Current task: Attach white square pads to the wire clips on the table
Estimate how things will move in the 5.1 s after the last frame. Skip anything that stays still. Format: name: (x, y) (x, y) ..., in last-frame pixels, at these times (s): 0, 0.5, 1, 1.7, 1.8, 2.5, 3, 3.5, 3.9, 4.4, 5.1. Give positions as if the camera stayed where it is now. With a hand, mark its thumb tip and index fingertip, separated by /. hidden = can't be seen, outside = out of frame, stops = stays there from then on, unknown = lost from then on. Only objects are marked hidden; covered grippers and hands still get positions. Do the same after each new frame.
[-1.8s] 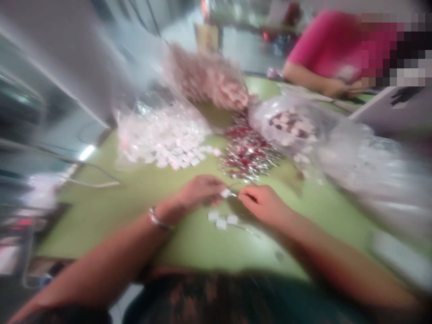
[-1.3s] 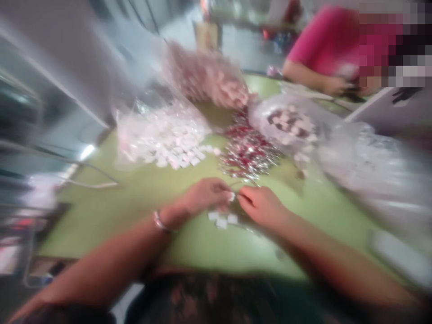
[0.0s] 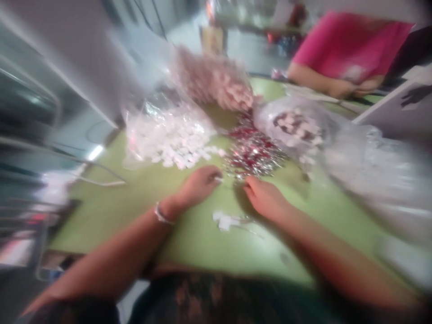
white square pad: (219, 179) (228, 183) (232, 186) (235, 194) (233, 191) (228, 209) (228, 209) (228, 209) (228, 209) (228, 209) hidden
white square pad: hidden hidden hidden hidden hidden hidden (216, 172) (224, 177) (227, 180) (229, 181) (231, 205)
red wire clip: (242, 182) (239, 187) (242, 188) (243, 195) (242, 192) (242, 217) (242, 217) (242, 217) hidden hidden hidden
red wire clip: hidden hidden hidden hidden hidden hidden (245, 173) (243, 176) (240, 181) (240, 181) (240, 206)
left hand: (219, 181)/(221, 179) (229, 184)/(229, 180) (231, 187)/(231, 182) (233, 196)/(234, 192) (232, 191)/(232, 189) (204, 164)/(213, 157) (216, 173)/(218, 170) (227, 182)/(227, 173) (230, 185)/(230, 179) (230, 183)/(232, 181) (231, 208)/(234, 200)
right hand: (245, 188)/(245, 191) (245, 189)/(243, 192) (244, 194)/(241, 194) (240, 198)/(244, 205) (239, 196)/(244, 205) (240, 190)/(240, 196) (251, 176)/(245, 177) (254, 176)/(248, 175) (246, 183)/(243, 185) (247, 184)/(245, 187) (239, 205)/(243, 211)

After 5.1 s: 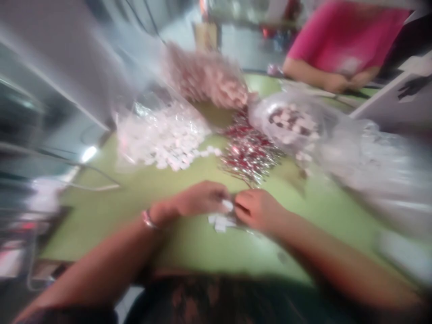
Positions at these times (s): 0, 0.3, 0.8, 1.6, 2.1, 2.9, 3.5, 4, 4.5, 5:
white square pad: hidden hidden (210, 150) (223, 185) (223, 187) (230, 204) hidden hidden hidden hidden
bunch of wire clips with white pads: (222, 222) (222, 222) (222, 222) (222, 222) (222, 222) (222, 222) (238, 242) (227, 234) stops
white square pad: hidden hidden hidden hidden hidden hidden hidden hidden (211, 158) (229, 183)
red wire clip: hidden hidden (239, 181) (235, 185) (234, 188) (247, 209) hidden hidden hidden hidden
red wire clip: hidden hidden hidden hidden hidden (254, 175) (248, 179) (235, 178) (241, 180) (240, 188)
left hand: (226, 209)/(230, 200) (215, 155)/(224, 150) (213, 153)/(214, 149) (227, 190)/(226, 181) (225, 189)/(226, 184) (234, 209)/(237, 201) (252, 240)/(248, 232) (207, 149)/(208, 147) (211, 160)/(214, 159) (229, 180)/(230, 177)
right hand: (235, 205)/(239, 211) (233, 208)/(236, 214) (241, 187)/(242, 190) (239, 189)/(237, 191) (238, 194)/(236, 197) (254, 178)/(256, 186) (255, 180)/(253, 184) (247, 188)/(241, 190) (248, 185)/(246, 189) (245, 189)/(243, 194)

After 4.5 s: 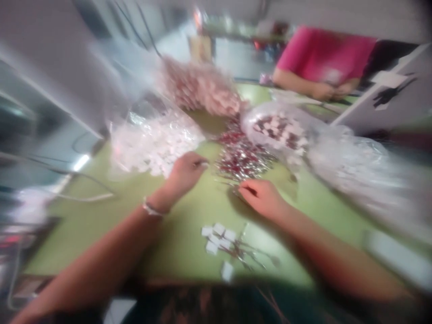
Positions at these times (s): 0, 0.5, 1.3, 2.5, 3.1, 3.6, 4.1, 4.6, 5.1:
white square pad: (205, 165) (222, 189) (227, 204) (221, 211) (221, 211) (221, 211) hidden hidden hidden
white square pad: hidden hidden hidden (220, 184) (224, 190) (226, 196) (224, 210) (221, 215) (221, 215)
white square pad: hidden hidden hidden (198, 155) (198, 155) (198, 155) (198, 155) (200, 164) (201, 174)
red wire clip: (234, 185) (233, 193) (235, 204) (237, 221) (237, 221) (237, 221) hidden hidden hidden
red wire clip: hidden hidden hidden (237, 190) (234, 195) (235, 197) (238, 218) (238, 225) (238, 225)
left hand: (205, 166)/(207, 166) (221, 185)/(223, 183) (227, 205)/(228, 205) (219, 188)/(219, 181) (223, 196)/(226, 187) (224, 201)/(228, 193) (223, 215)/(228, 210) (196, 167)/(202, 166) (203, 175)/(203, 175)
right hand: (241, 190)/(239, 194) (238, 194)/(236, 199) (236, 207)/(240, 214) (243, 196)/(243, 199) (240, 196)/(237, 202) (240, 197)/(239, 204) (232, 199)/(233, 203) (233, 191)/(234, 195) (235, 192)/(234, 199)

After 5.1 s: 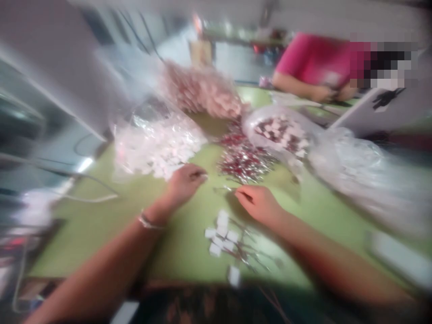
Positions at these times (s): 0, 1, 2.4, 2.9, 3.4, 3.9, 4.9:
white square pad: (204, 176) (227, 204) (224, 200) (222, 209) (222, 209) (222, 209) hidden
white square pad: hidden hidden (207, 181) (217, 182) (221, 188) (222, 189) (230, 202)
red wire clip: (228, 189) (234, 202) (233, 203) hidden hidden hidden hidden
red wire clip: hidden hidden hidden (236, 188) (233, 193) (233, 192) (238, 203)
left hand: (205, 177)/(206, 177) (228, 202)/(227, 203) (206, 182)/(209, 179) (218, 185)/(220, 177) (220, 189)/(223, 185) (220, 191)/(223, 186) (229, 203)/(234, 200)
right hand: (238, 194)/(236, 200) (236, 203)/(240, 211) (237, 194)/(236, 196) (238, 191)/(237, 194) (239, 195)/(235, 200) (236, 196)/(238, 204) (236, 201)/(242, 210)

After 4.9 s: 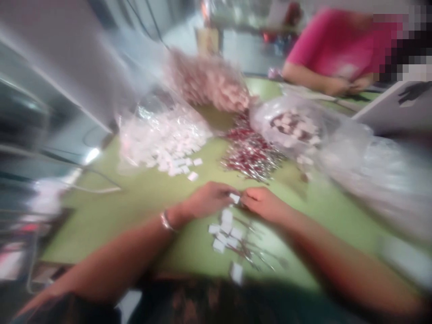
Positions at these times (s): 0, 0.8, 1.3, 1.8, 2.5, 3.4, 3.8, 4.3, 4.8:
white square pad: (234, 198) (230, 208) (230, 208) (230, 208) (230, 208) (230, 208) hidden hidden hidden
white square pad: (192, 176) (201, 177) (216, 182) (224, 183) (231, 192) (232, 193) (220, 206) stops
white square pad: hidden hidden hidden hidden hidden hidden (196, 163) (204, 166) (226, 184)
red wire clip: (242, 200) (245, 220) (245, 220) hidden hidden hidden hidden hidden hidden
red wire clip: hidden (250, 170) (245, 177) (237, 185) (240, 194) (240, 193) (241, 211) (241, 211) hidden
red wire clip: hidden hidden hidden hidden hidden hidden (242, 179) (247, 177) (237, 187)
left hand: (233, 200)/(238, 197) (201, 177)/(200, 178) (218, 183)/(219, 181) (224, 182)/(225, 179) (229, 192)/(233, 190) (233, 195)/(236, 192) (220, 185)/(218, 190) (203, 168)/(205, 166) (226, 186)/(229, 180)
right hand: (241, 198)/(247, 207) (252, 174)/(253, 175) (252, 175)/(252, 179) (244, 190)/(239, 193) (241, 195)/(243, 201) (239, 192)/(240, 199) (247, 190)/(246, 194) (252, 180)/(250, 182) (242, 190)/(243, 199)

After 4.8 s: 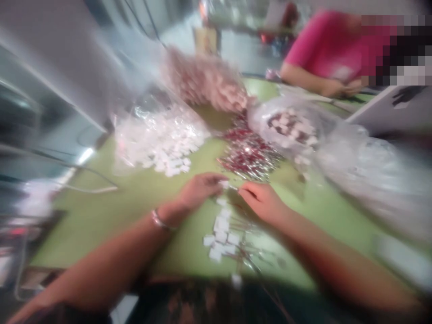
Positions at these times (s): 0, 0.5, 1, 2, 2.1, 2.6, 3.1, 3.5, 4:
white square pad: (224, 184) (229, 192) (224, 204) (224, 203) (224, 203) (224, 203) (224, 203) hidden hidden
white square pad: hidden hidden (189, 165) (212, 182) (214, 181) (220, 183) (224, 187) (228, 188) (229, 197)
red wire clip: (236, 188) (237, 194) (234, 207) hidden hidden hidden hidden hidden hidden
red wire clip: hidden hidden hidden (234, 187) (235, 185) (233, 190) (234, 190) (236, 190) (236, 200)
left hand: (224, 187)/(227, 181) (227, 193)/(230, 188) (196, 170)/(199, 163) (215, 177)/(214, 176) (216, 177)/(215, 175) (221, 182)/(222, 180) (222, 187)/(221, 185) (228, 190)/(223, 188) (231, 196)/(227, 197)
right hand: (241, 191)/(241, 200) (241, 196)/(242, 203) (232, 204)/(235, 213) (239, 194)/(242, 196) (238, 192)/(240, 196) (237, 194)/(237, 197) (240, 194)/(241, 199) (240, 194)/(242, 199) (237, 201)/(240, 208)

